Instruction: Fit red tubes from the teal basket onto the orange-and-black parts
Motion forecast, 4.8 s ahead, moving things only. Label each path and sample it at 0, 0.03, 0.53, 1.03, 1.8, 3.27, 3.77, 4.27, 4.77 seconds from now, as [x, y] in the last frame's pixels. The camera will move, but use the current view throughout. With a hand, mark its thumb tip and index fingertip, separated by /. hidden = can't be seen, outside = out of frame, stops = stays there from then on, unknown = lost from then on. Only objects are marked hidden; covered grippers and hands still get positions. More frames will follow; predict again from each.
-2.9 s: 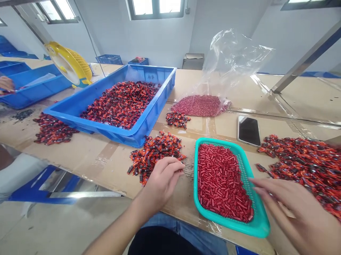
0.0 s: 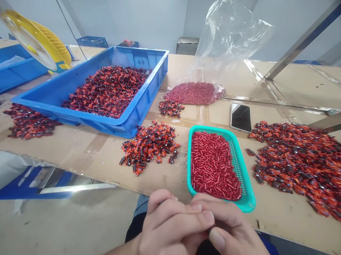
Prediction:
orange-and-black plastic part: hidden hidden hidden hidden [167, 180] hidden [274, 172] hidden hidden
orange-and-black plastic part: hidden hidden hidden hidden hidden hidden hidden [172, 169] [187, 191]
left hand: [207, 221]/[212, 219] [209, 221]/[214, 219] [212, 217]/[217, 221] [160, 161]/[165, 159] [170, 183]/[169, 177] unknown
right hand: [211, 238]/[193, 241] [212, 236]/[192, 240] [216, 222]/[197, 239] [268, 173]/[272, 175] [211, 167]/[211, 172] outside/[182, 245] [258, 167]/[267, 175] unknown

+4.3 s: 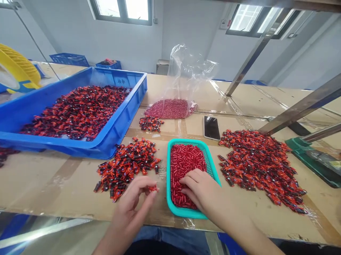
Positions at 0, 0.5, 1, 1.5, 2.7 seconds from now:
orange-and-black plastic part: [152, 188] [164, 209] [175, 213] [188, 217] hidden
left hand: [152, 191]/[156, 185] [161, 211]/[162, 209] [164, 230]/[177, 232] [175, 216]/[186, 217] [164, 204]/[161, 193]

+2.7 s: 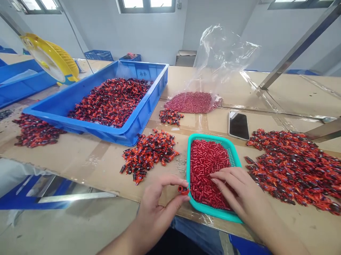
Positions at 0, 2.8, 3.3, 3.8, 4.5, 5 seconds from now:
left hand: [186, 195]/[183, 183] [164, 181]/[172, 178] unknown
right hand: [216, 180]/[211, 178] [203, 178]/[204, 180] [212, 225]/[205, 211] [216, 231]/[214, 228] [220, 237]/[219, 238] [213, 239]/[221, 249]

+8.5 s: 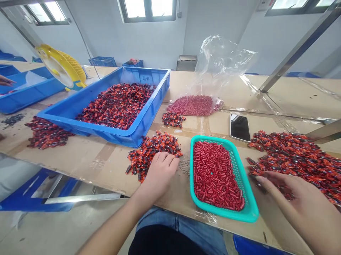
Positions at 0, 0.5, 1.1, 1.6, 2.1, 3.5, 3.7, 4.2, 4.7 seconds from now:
orange-and-black plastic part: hidden hidden [187, 200] [197, 214] hidden hidden hidden hidden hidden
orange-and-black plastic part: hidden hidden hidden hidden hidden [189, 181] [193, 189] [202, 207] [204, 212]
left hand: [178, 167]/[183, 168] [181, 176]/[185, 173] [187, 204]/[192, 192] [190, 207]/[188, 240] [197, 230]/[212, 232] [186, 184]/[181, 184] [187, 192]/[182, 199] [190, 203]/[190, 222] [192, 208]/[193, 237]
right hand: [258, 180]/[261, 180] [223, 185]/[216, 178] [217, 193]/[214, 192] [201, 217]/[208, 225] [198, 233]/[182, 213] [216, 177]/[213, 176] [220, 181]/[217, 185] [225, 210]/[215, 214] [214, 215]/[209, 218]

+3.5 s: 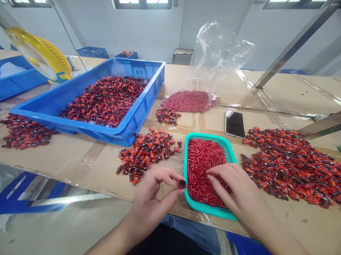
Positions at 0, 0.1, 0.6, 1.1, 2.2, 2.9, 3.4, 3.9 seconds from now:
orange-and-black plastic part: [182, 183] [186, 193] [195, 212] [197, 218] [212, 254] hidden hidden hidden
left hand: [178, 186]/[173, 187] [180, 195]/[173, 205] [182, 208]/[182, 231] [184, 213]/[185, 246] [193, 245]/outside [178, 151]/[177, 147] [179, 151]/[178, 146] [175, 148]/[180, 149]
right hand: [211, 177]/[208, 176] [214, 182]/[212, 186] [219, 215]/[209, 222] [207, 221]/[203, 226] outside/[192, 240] [257, 168]/[257, 160] [205, 172]/[205, 177] [241, 181]/[234, 189]

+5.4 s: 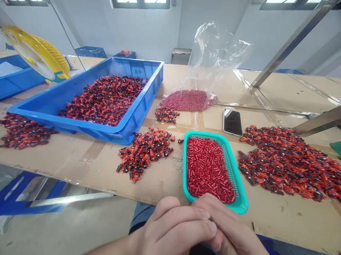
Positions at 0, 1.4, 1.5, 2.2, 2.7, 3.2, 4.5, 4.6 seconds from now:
orange-and-black plastic part: hidden [177, 177] [180, 186] [200, 215] [216, 188] [248, 163] hidden hidden
left hand: [196, 246]/[220, 230] [185, 182]/[183, 174] [189, 193]/[185, 184] [189, 208]/[197, 221] [192, 184]/[194, 187] [172, 145]/[177, 149] [194, 203]/[187, 201] [195, 204]/[190, 204]
right hand: [201, 234]/[192, 231] [205, 171]/[206, 174] [208, 175]/[207, 176] [201, 218]/[200, 207] [221, 192]/[211, 177] [245, 169]/[245, 159] [211, 185]/[208, 185] [210, 197]/[206, 198]

